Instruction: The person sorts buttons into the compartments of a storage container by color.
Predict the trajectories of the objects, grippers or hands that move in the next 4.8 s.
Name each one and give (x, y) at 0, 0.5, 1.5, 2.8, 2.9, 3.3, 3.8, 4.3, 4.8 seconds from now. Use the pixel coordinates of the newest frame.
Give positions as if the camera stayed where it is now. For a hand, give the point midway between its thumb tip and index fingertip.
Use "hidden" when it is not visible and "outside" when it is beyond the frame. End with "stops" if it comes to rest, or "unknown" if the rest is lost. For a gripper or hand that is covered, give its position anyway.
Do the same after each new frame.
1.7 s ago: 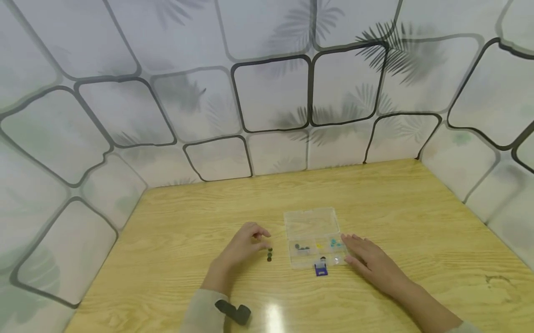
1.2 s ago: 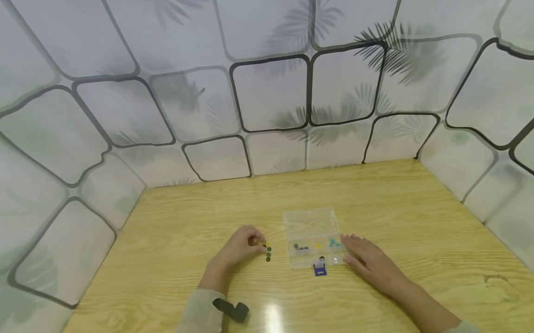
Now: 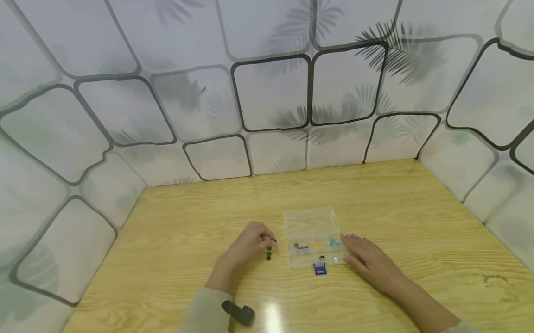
black button: (274, 240) (306, 245) (320, 254) stops
black button: (269, 258) (269, 258) (269, 258) (269, 258) (269, 258) (268, 257) (269, 257) (270, 256) (284, 251)
left hand: (276, 243) (305, 248) (320, 249) (271, 257) (270, 259) (270, 260) (270, 261) (272, 260) (285, 252)

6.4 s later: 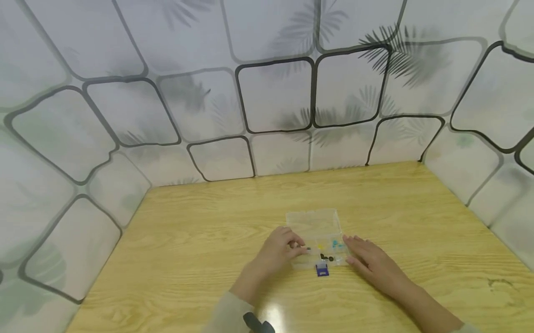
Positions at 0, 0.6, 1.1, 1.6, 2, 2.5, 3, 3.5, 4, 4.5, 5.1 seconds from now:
dark green button: (271, 254) (271, 254) (272, 252) (272, 252) (273, 251) (282, 248) (298, 255) (299, 261) stops
left hand: (305, 249) (275, 245) (274, 253) (274, 253) (275, 254) (283, 252) (299, 256) (292, 249) (276, 244) (274, 248) (273, 248)

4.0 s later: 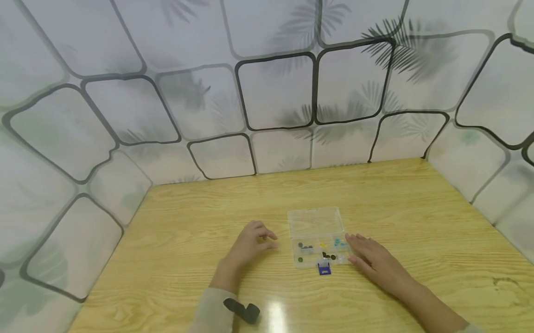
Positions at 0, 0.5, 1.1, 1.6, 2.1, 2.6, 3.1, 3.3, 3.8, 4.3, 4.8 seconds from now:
dark green button: hidden (273, 245) (274, 245) (284, 242) (298, 249) (301, 256) stops
yellow button: hidden hidden hidden hidden hidden hidden hidden hidden (273, 241) (285, 240) (320, 234)
left hand: (277, 243) (276, 247) (275, 247) (285, 245) (298, 250) (293, 246) (277, 239) (275, 241) (274, 244) (284, 240) (317, 234)

